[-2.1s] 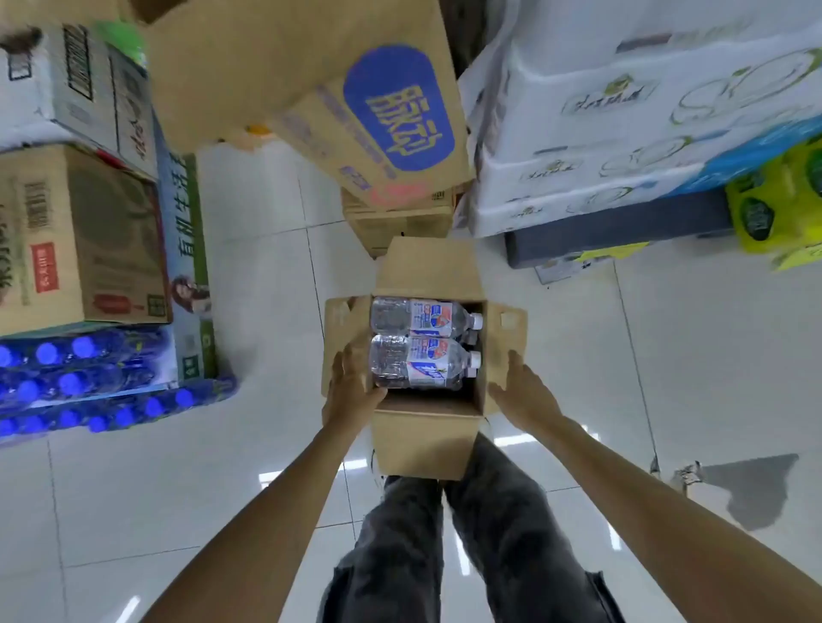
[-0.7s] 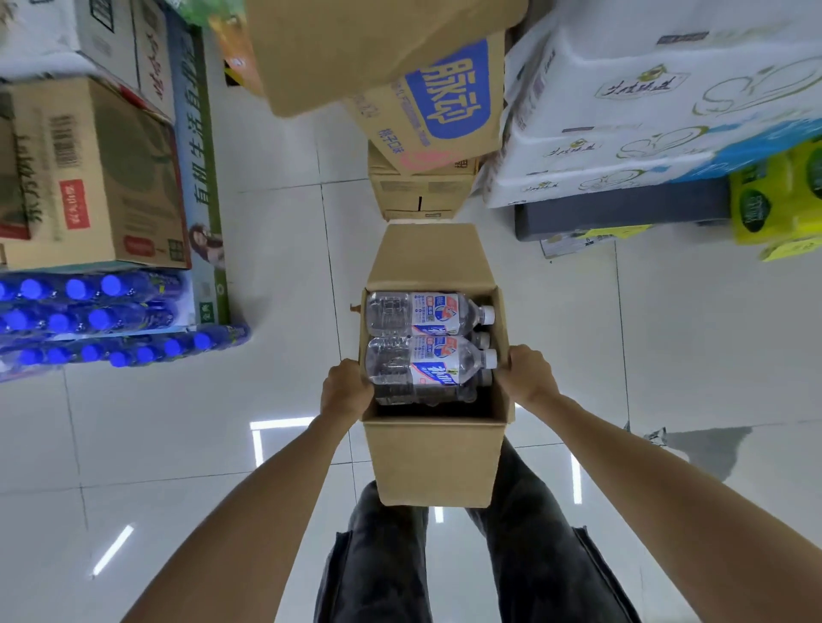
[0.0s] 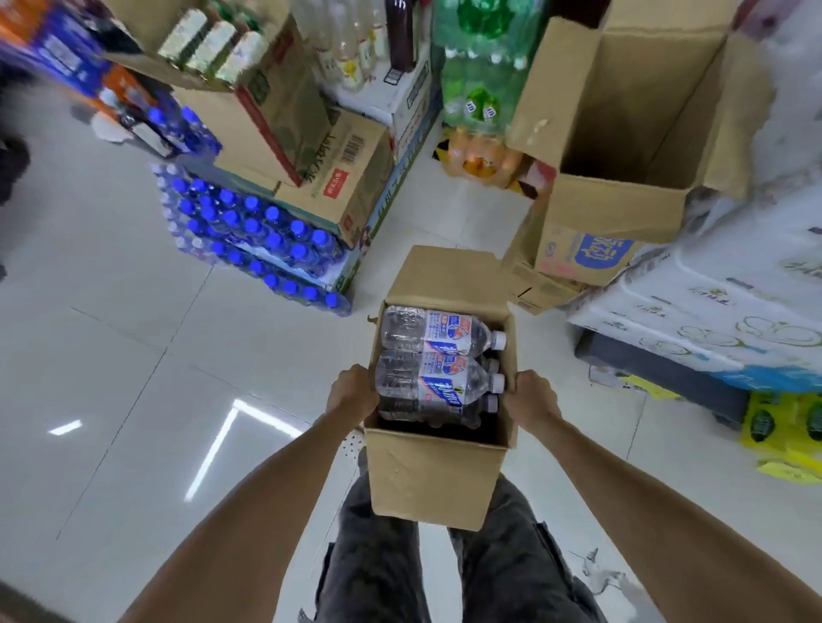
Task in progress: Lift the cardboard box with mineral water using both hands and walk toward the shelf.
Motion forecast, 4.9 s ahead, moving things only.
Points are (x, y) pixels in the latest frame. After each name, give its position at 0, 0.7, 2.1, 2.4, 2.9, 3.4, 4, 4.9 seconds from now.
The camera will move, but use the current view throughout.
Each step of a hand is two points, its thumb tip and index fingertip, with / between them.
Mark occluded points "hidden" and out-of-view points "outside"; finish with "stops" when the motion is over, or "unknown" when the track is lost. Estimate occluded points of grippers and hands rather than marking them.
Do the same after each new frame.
open cardboard box: (441, 383) (116, 388) outside outside outside outside outside outside
clear water bottle with blue label: (441, 333) (78, 338) outside outside outside outside outside outside
clear water bottle with blue label: (437, 380) (112, 384) outside outside outside outside outside outside
left hand: (374, 383)/(366, 384) (41, 429)/(48, 441) outside outside outside outside outside outside
right hand: (513, 392)/(514, 396) (181, 345)/(195, 336) outside outside outside outside outside outside

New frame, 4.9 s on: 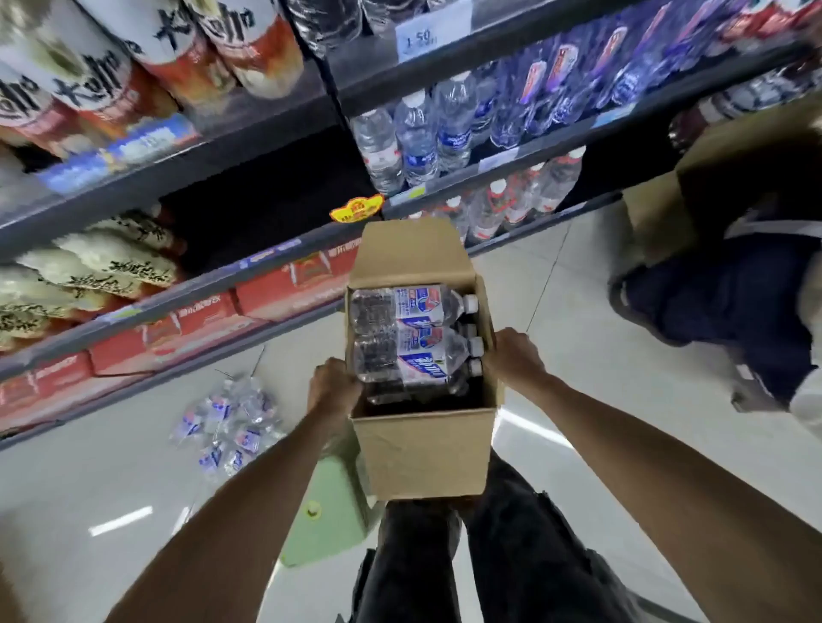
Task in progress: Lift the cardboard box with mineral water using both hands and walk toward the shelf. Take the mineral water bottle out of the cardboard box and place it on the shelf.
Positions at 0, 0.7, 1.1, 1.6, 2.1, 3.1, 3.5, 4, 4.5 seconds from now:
open cardboard box: (419, 360) (499, 324) (451, 329) (396, 319) (379, 329) (362, 348) stops
clear water bottle with blue label: (411, 306) (513, 287) (476, 302) (417, 296) (404, 311) (390, 324) (387, 325) (387, 326) (383, 320)
clear water bottle with blue label: (416, 355) (487, 326) (447, 330) (395, 320) (381, 329) (371, 336) (371, 336) (367, 337) (373, 329)
left hand: (352, 384)/(348, 382) (435, 311)/(432, 316) (404, 301)/(402, 301) (355, 297)/(354, 300) (348, 302)/(344, 302) (376, 319)/(396, 300) (378, 335)/(396, 305) (382, 336)/(394, 304) (379, 330)/(385, 298)
right hand: (492, 353)/(492, 356) (551, 353)/(545, 364) (485, 367)/(481, 373) (425, 356)/(422, 358) (398, 367)/(397, 368) (394, 314)/(397, 309) (394, 340)/(395, 321) (375, 351)/(385, 334) (374, 356)/(386, 331)

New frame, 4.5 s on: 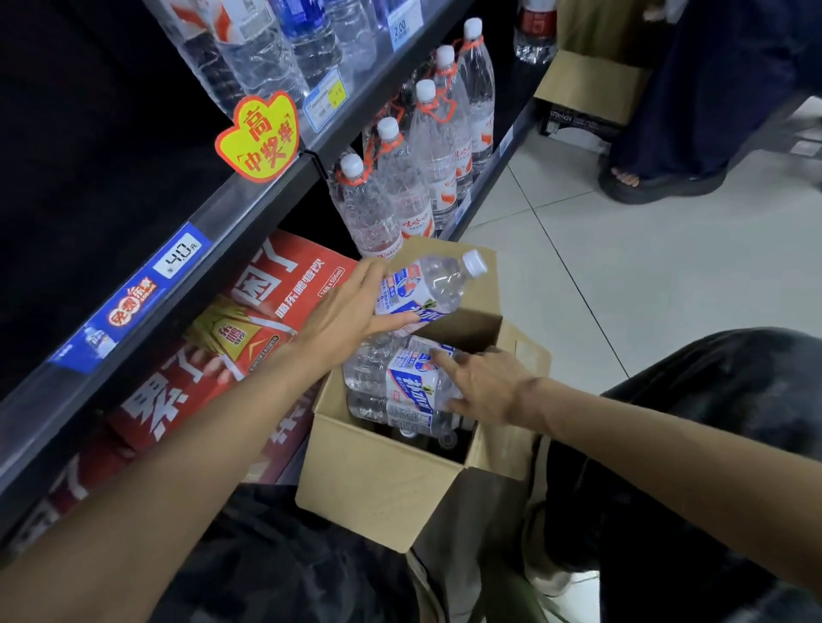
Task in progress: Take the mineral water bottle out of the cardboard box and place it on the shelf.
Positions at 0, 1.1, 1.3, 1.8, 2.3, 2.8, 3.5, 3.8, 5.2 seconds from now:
clear water bottle with blue label: (415, 292) (33, 79) outside outside outside outside outside outside outside
clear water bottle with blue label: (408, 375) (292, 160) (202, 82) (120, 142) (122, 167) (102, 164) (12, 171) (5, 166) outside
left hand: (420, 316)/(394, 275) (31, 83)/outside outside outside outside outside outside outside (402, 407)/(410, 370)
right hand: (441, 396)/(430, 344) (314, 154)/(222, 45) (176, 41)/outside (53, 89)/outside (53, 117)/outside (71, 150)/outside outside outside (443, 368)/(434, 335)

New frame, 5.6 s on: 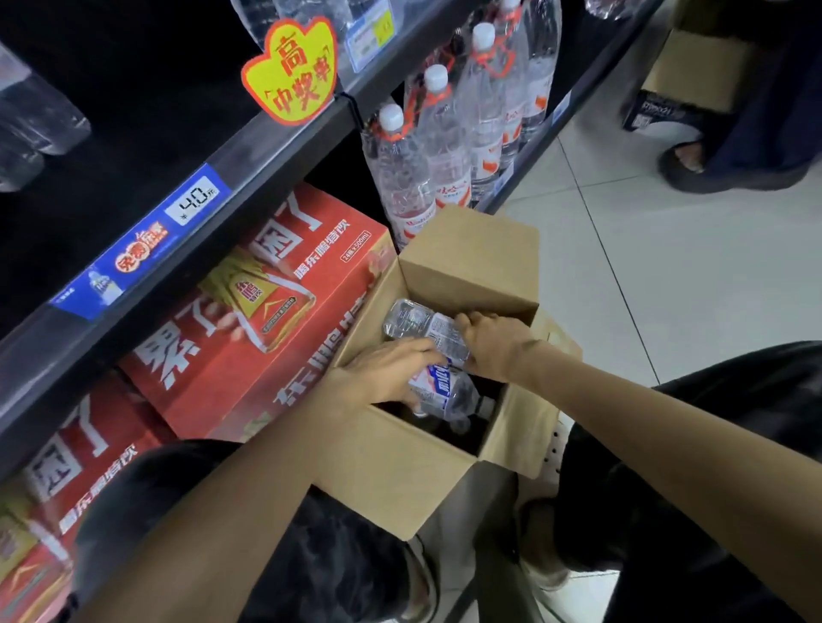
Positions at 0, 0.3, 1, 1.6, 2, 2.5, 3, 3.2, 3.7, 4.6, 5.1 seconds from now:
clear water bottle with blue label: (437, 388) (436, 391) (432, 389) (376, 311) (234, 147) (47, 28) (92, 79) (85, 66) (74, 58) (44, 36) (41, 29)
clear water bottle with blue label: (435, 333) (433, 333) (436, 325) (448, 253) (340, 71) outside (154, 16) (160, 30) (158, 30) (113, 16) (113, 13)
left hand: (417, 405)/(443, 358) (423, 406)/(445, 362) (421, 410)/(455, 366) (396, 350)/(360, 291) (223, 143)/(117, 65) outside (64, 34)/outside (66, 14)/outside outside outside outside
right hand: (459, 357)/(459, 313) (457, 370)/(468, 326) (452, 363)/(458, 292) (447, 273)/(464, 196) outside outside outside outside (124, 7)/outside outside outside

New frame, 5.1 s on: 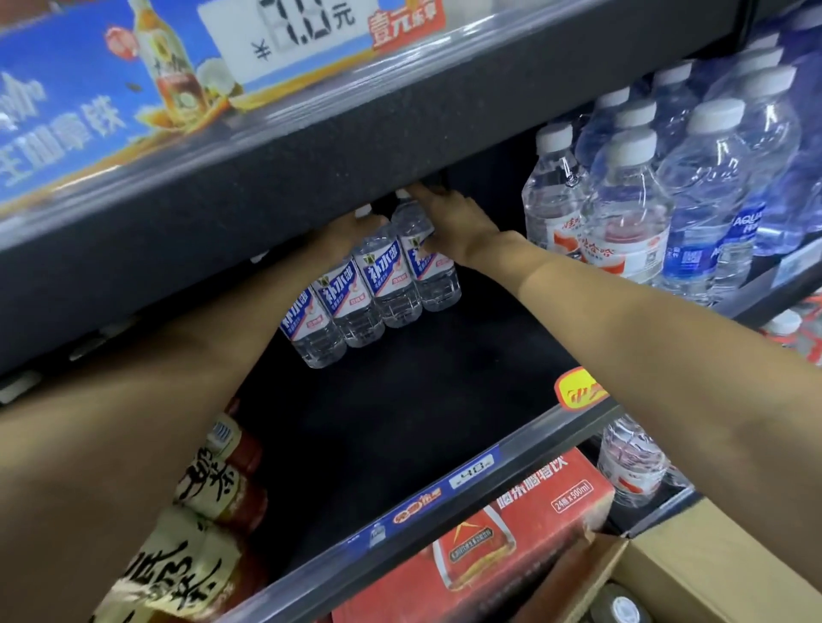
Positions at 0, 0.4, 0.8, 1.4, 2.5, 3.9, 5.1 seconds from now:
clear water bottle with blue label: (387, 271) (381, 253) stops
clear water bottle with blue label: outside outside outside outside outside outside (396, 358)
clear water bottle with blue label: outside outside outside outside outside outside (463, 360)
left hand: (379, 219)/(368, 204) (390, 275)/(401, 229) (485, 390)/(494, 337) outside/(675, 620) outside outside/(614, 608) (373, 347)/(356, 308)
right hand: (431, 247)/(399, 179) (450, 275)/(437, 205) (562, 412)/(553, 354) outside outside outside/(774, 587) (507, 324)/(451, 306)

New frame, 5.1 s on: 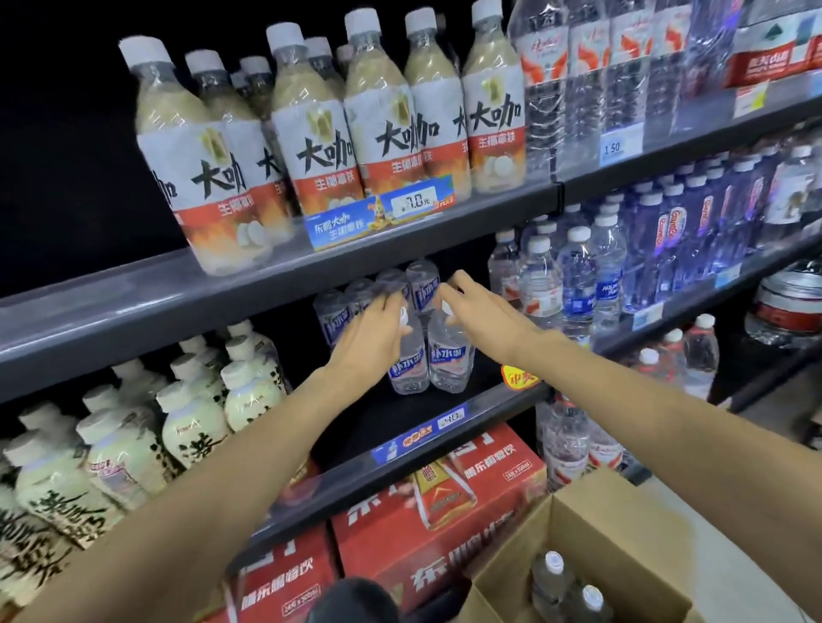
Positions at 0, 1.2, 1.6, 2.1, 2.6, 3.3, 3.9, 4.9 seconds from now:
clear water bottle with blue label: (407, 352) (363, 358) (347, 348) (346, 345) (330, 315) stops
clear water bottle with blue label: (450, 344) (397, 344) (379, 333) (376, 328) (381, 338) stops
left hand: (407, 327)/(399, 308) (359, 352)/(359, 301) (345, 338)/(345, 290) (344, 336)/(344, 289) (385, 332)/(396, 303) (553, 536)/(569, 510) outside outside/(535, 616)
right hand: (473, 320)/(447, 309) (404, 327)/(377, 292) (390, 319)/(363, 279) (390, 319)/(360, 273) (437, 346)/(428, 313) (597, 554)/(590, 519) outside outside

